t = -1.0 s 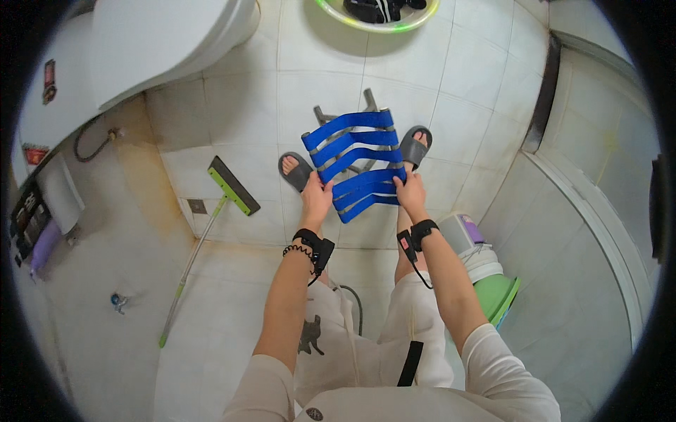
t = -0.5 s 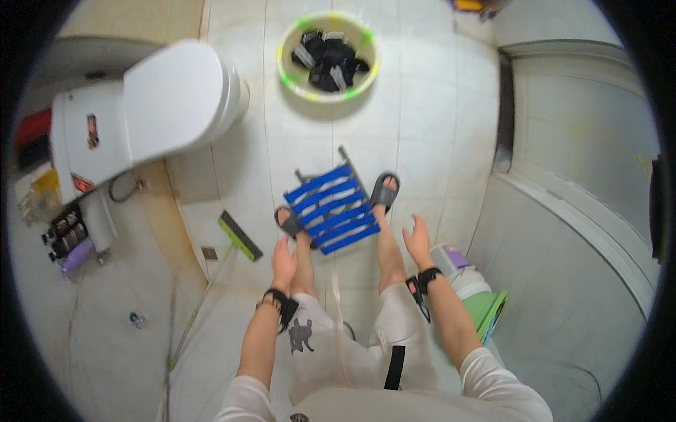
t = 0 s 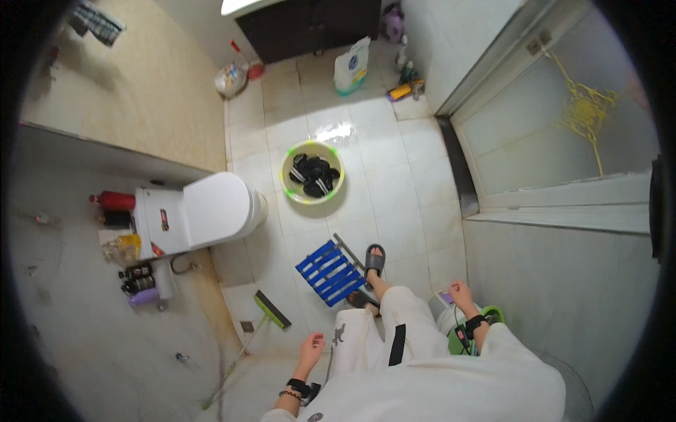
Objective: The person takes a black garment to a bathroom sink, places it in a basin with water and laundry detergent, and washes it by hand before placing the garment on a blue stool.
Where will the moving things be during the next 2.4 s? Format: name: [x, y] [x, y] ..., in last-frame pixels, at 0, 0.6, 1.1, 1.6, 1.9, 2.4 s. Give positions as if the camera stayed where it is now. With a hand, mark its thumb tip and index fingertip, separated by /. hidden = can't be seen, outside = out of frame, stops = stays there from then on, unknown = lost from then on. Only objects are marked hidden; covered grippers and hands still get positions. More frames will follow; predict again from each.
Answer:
left hand: [326, 340]/[324, 335] [343, 336]/[337, 331] [373, 265]/[370, 263] [369, 191]/[366, 192] [388, 166]/[381, 165] [437, 172]/[427, 171]
right hand: [451, 289]/[453, 286] [468, 239]/[471, 239] [481, 145]/[480, 149] [452, 100]/[452, 105] [438, 92]/[437, 98] [424, 98]/[425, 104]

